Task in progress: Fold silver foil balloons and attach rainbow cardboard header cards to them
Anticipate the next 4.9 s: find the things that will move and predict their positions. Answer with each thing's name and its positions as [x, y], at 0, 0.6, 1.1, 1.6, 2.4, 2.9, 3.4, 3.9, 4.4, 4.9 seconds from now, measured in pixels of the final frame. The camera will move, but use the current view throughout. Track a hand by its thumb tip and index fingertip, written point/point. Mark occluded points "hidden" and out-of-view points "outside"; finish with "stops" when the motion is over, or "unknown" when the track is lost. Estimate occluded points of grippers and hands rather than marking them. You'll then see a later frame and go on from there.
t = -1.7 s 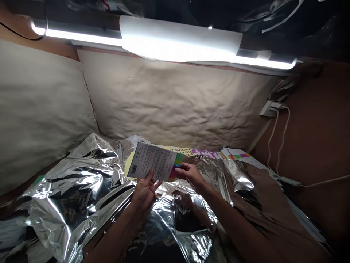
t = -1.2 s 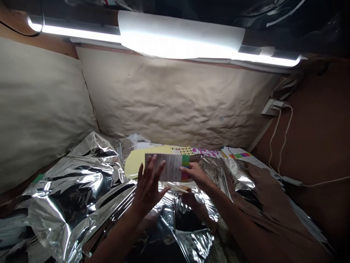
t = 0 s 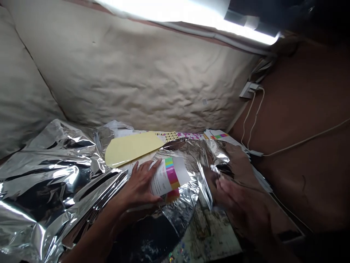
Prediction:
white cardboard pack with rainbow header: [156, 178] [154, 175] [146, 171] [145, 169] [163, 202] [167, 223] [167, 225] [170, 226] [172, 225] [171, 228]
round silver foil balloon: [161, 208] [160, 202] [154, 192] stops
left hand: [160, 198]/[161, 160] [161, 194]/[159, 157] [161, 181]/[156, 155] [159, 176]/[155, 152] [161, 174]/[161, 172] [157, 185]/[157, 181] [155, 186]/[158, 186] [158, 189]/[159, 188] [156, 187]/[161, 187] [162, 191]/[170, 188]
right hand: [226, 202]/[218, 187] [195, 171]/[184, 167] [181, 160]/[175, 154] [161, 163]/[157, 166] [168, 177]/[163, 171] [172, 180]/[170, 179] [174, 185]/[172, 185] [170, 187]/[170, 187] [168, 185]/[167, 185] [171, 202]/[169, 196]

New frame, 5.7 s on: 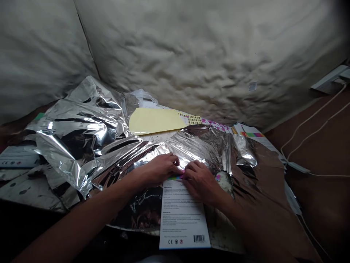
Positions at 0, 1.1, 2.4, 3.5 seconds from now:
white cardboard pack with rainbow header: [184, 210] [173, 193] [172, 197] [182, 184]
left hand: [178, 174]/[183, 177] [187, 171]/[183, 170] [186, 181]/[183, 179] [189, 158]/[187, 161]
right hand: [184, 180]/[184, 180] [193, 165]/[191, 164] [196, 175]/[187, 170] [213, 151]/[201, 150]

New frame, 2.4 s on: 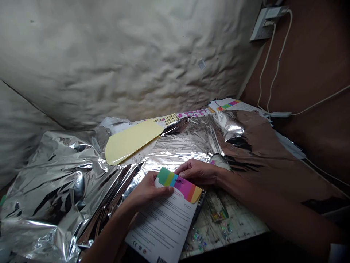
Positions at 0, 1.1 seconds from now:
white cardboard pack with rainbow header: [165, 215] [171, 195]
left hand: [174, 190]/[173, 187] [164, 166]/[169, 167]
right hand: [180, 178]/[173, 176] [187, 145]/[181, 148]

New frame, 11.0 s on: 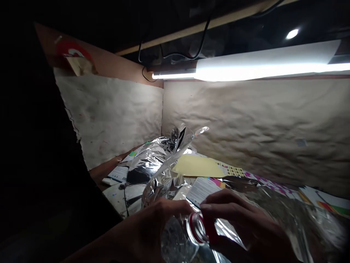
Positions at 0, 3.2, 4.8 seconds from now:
crumpled silver foil balloon: [150, 164] [148, 180] [147, 179]
left hand: outside/[202, 234] [141, 182]/[146, 172] [177, 190]/[183, 190]
right hand: [210, 235]/[202, 211] [216, 241]/[209, 221] [158, 150]/[161, 150]

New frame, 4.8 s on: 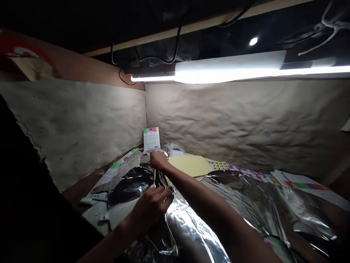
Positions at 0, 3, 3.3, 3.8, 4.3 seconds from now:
crumpled silver foil balloon: [134, 190] [179, 161] stops
flat silver foil balloon: [306, 223] outside outside outside outside
left hand: [166, 196]/[173, 195] outside outside outside outside

